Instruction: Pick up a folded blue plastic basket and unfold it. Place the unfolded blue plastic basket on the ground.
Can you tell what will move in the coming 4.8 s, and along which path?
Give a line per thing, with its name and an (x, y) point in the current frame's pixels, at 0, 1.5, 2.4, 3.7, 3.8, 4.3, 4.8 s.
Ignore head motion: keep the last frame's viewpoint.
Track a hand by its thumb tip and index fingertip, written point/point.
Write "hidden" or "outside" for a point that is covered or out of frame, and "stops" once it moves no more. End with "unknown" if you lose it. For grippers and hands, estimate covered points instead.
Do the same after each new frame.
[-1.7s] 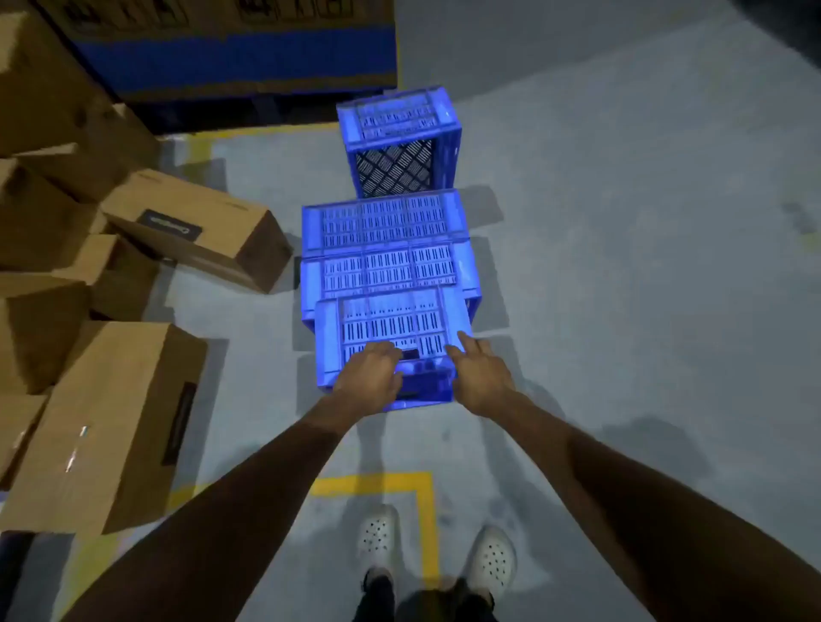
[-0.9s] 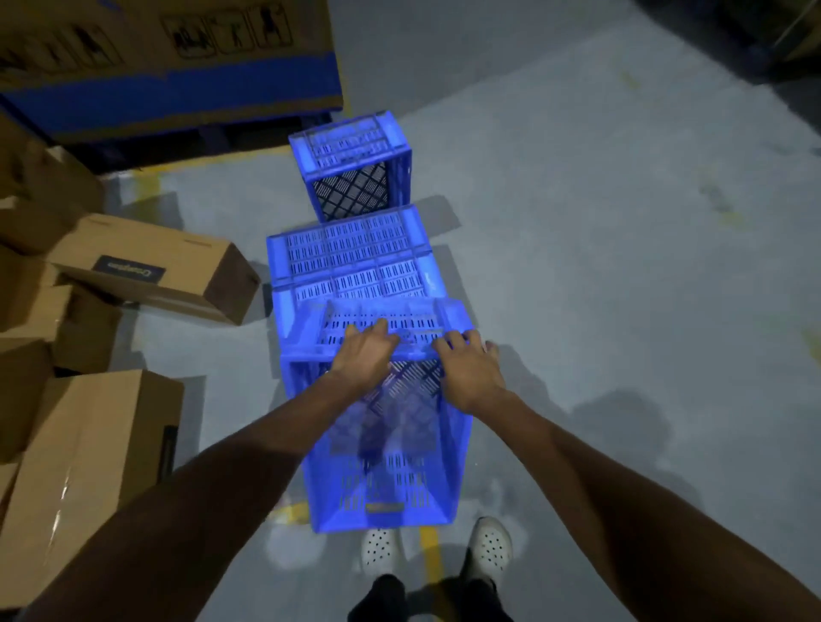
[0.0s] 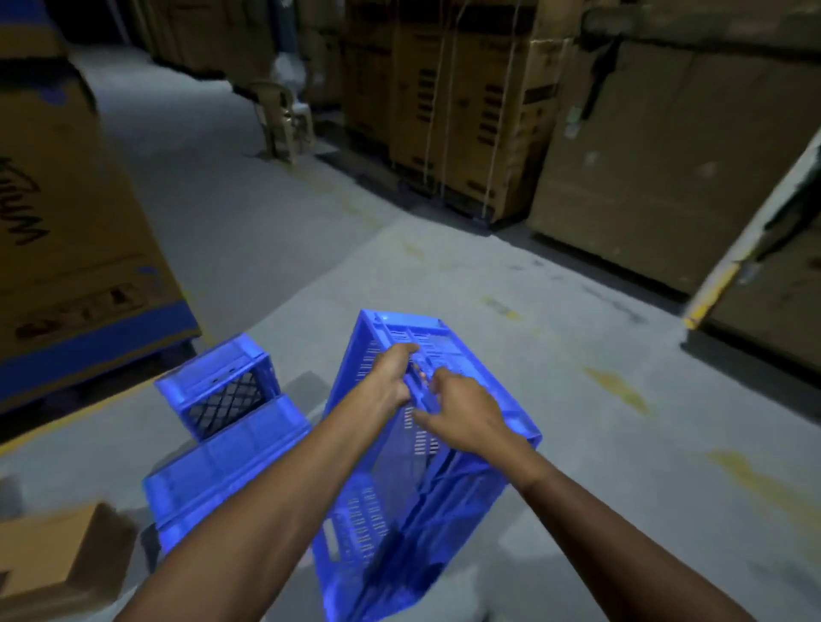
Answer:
blue plastic basket: (413, 462) (575, 226) (629, 172) (601, 234) (596, 247) (585, 272) (585, 273)
left hand: (418, 354)/(417, 357) (579, 141)/(589, 125) (630, 141)/(624, 130) (579, 236)/(579, 234) (574, 249)/(574, 247) (566, 274)/(567, 272) (565, 274)/(566, 272)
right hand: (416, 412)/(434, 394) (598, 164)/(597, 183) (664, 179)/(676, 174) (610, 247)/(611, 246) (604, 261)/(604, 260) (595, 284)/(594, 283) (592, 285)/(593, 284)

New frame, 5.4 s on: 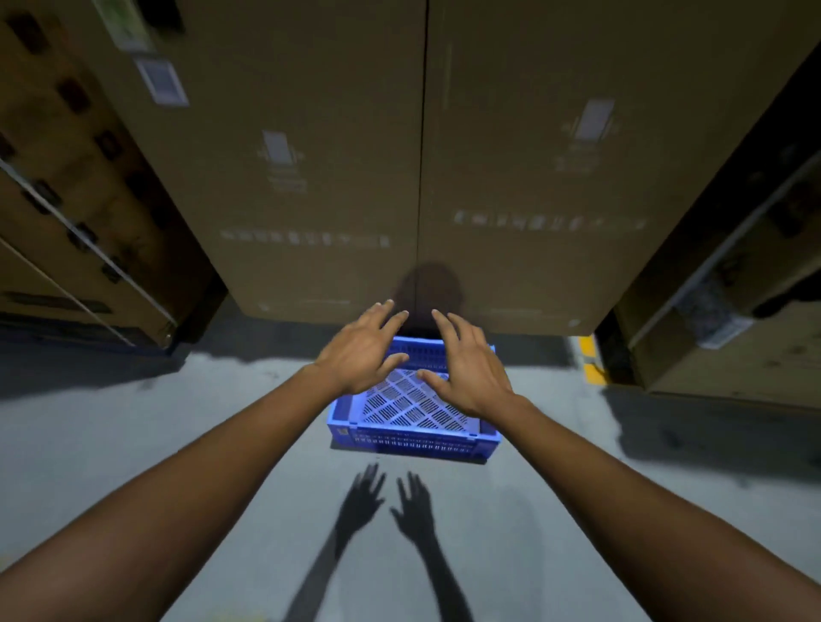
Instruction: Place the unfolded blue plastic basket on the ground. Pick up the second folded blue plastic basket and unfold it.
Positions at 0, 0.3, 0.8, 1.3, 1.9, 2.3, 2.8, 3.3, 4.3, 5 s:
left hand: (407, 352)/(403, 307) (389, 273)/(374, 188) (563, 436)/(471, 200) unknown
right hand: (418, 370)/(439, 311) (397, 338)/(467, 233) (771, 583)/(819, 317) unknown

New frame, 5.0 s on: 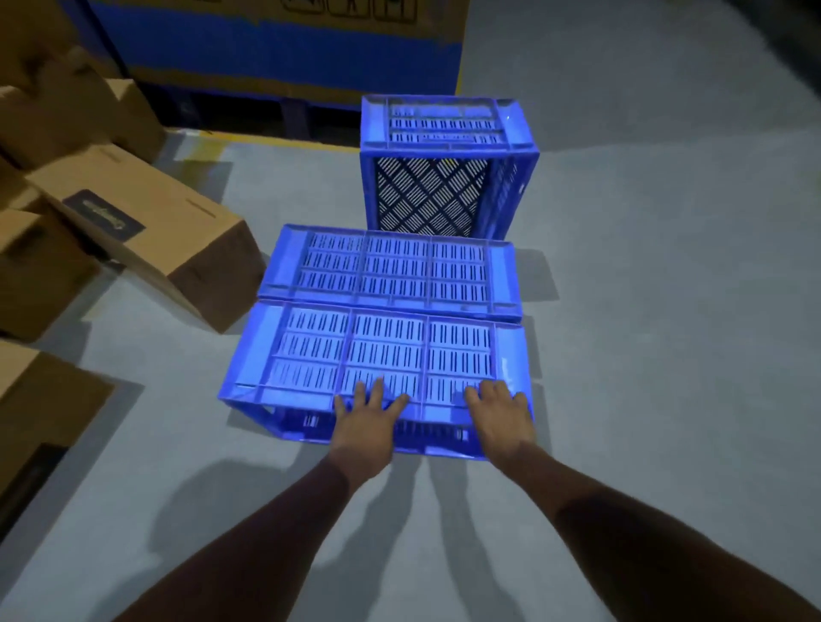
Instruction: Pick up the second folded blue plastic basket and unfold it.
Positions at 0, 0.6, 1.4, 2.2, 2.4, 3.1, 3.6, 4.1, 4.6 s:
blue plastic basket: (381, 375) (527, 543) hidden hidden hidden hidden hidden outside hidden
left hand: (386, 438)/(402, 389) (503, 417)/(473, 370) unknown
right hand: (487, 426)/(474, 395) (498, 357)/(489, 313) unknown

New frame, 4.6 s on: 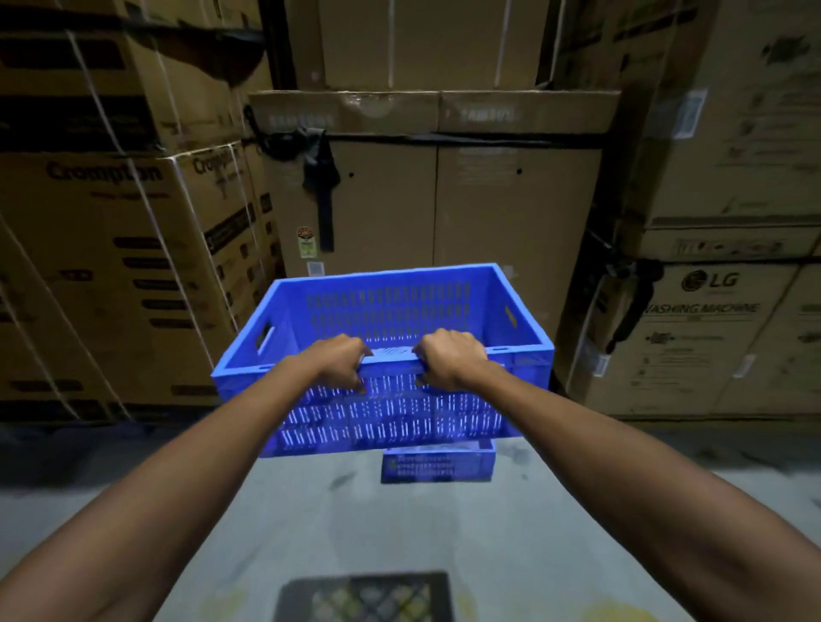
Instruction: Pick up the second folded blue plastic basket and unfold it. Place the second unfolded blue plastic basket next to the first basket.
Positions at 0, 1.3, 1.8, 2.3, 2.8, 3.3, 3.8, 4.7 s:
blue plastic basket: (387, 359) (399, 348) (369, 391) (357, 409) (368, 413) (377, 410) (410, 410) (437, 409)
left hand: (364, 392)/(366, 370) (386, 354)/(384, 349) (353, 416)/(358, 413) (346, 426)/(350, 424) (355, 426)/(360, 426) (364, 424)/(371, 423) (399, 424)/(405, 424) (435, 434)/(436, 413)
right hand: (420, 379)/(426, 363) (420, 352)/(422, 348) (389, 406)/(388, 409) (377, 425)/(375, 425) (385, 427)/(385, 427) (394, 425)/(394, 424) (427, 427)/(429, 424) (455, 430)/(456, 413)

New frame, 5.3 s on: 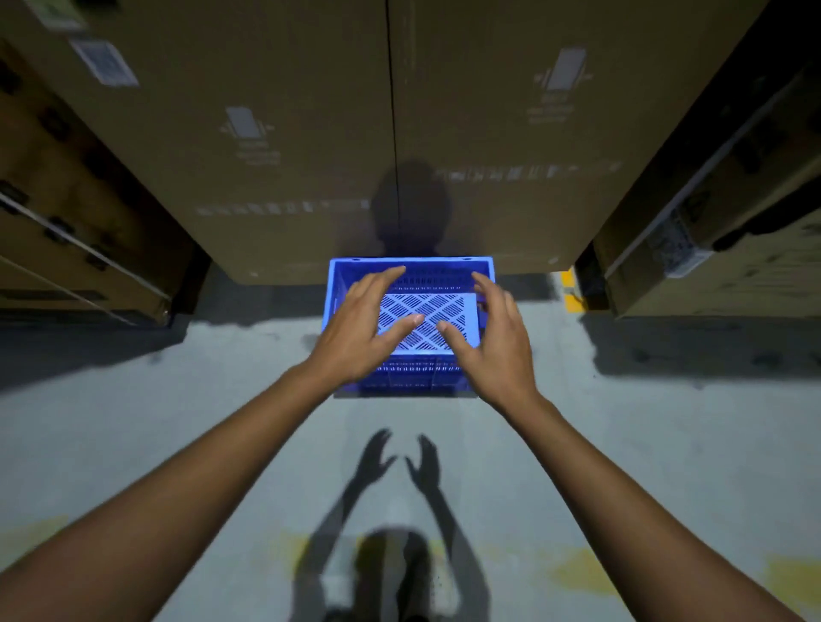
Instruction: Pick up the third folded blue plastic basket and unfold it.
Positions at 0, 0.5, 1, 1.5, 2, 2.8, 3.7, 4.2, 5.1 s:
left hand: (420, 317)/(403, 272) outside unknown
right hand: (441, 321)/(475, 277) outside unknown

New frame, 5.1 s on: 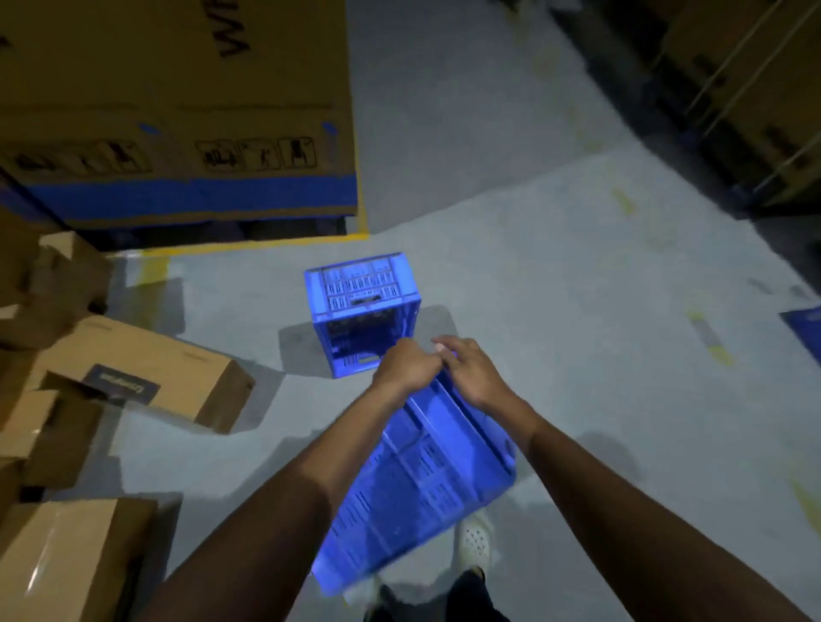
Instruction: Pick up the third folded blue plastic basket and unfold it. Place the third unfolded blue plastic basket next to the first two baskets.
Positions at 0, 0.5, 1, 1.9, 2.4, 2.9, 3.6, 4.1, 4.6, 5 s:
blue plastic basket: (413, 477) (419, 292) (628, 287) outside outside outside outside outside outside outside
left hand: (447, 361)/(434, 374) (553, 173)/(569, 148) (662, 82)/(625, 130) outside outside outside outside outside outside outside
right hand: (439, 351)/(432, 349) (572, 249)/(543, 276) (779, 190)/(749, 232) outside outside outside outside outside outside outside

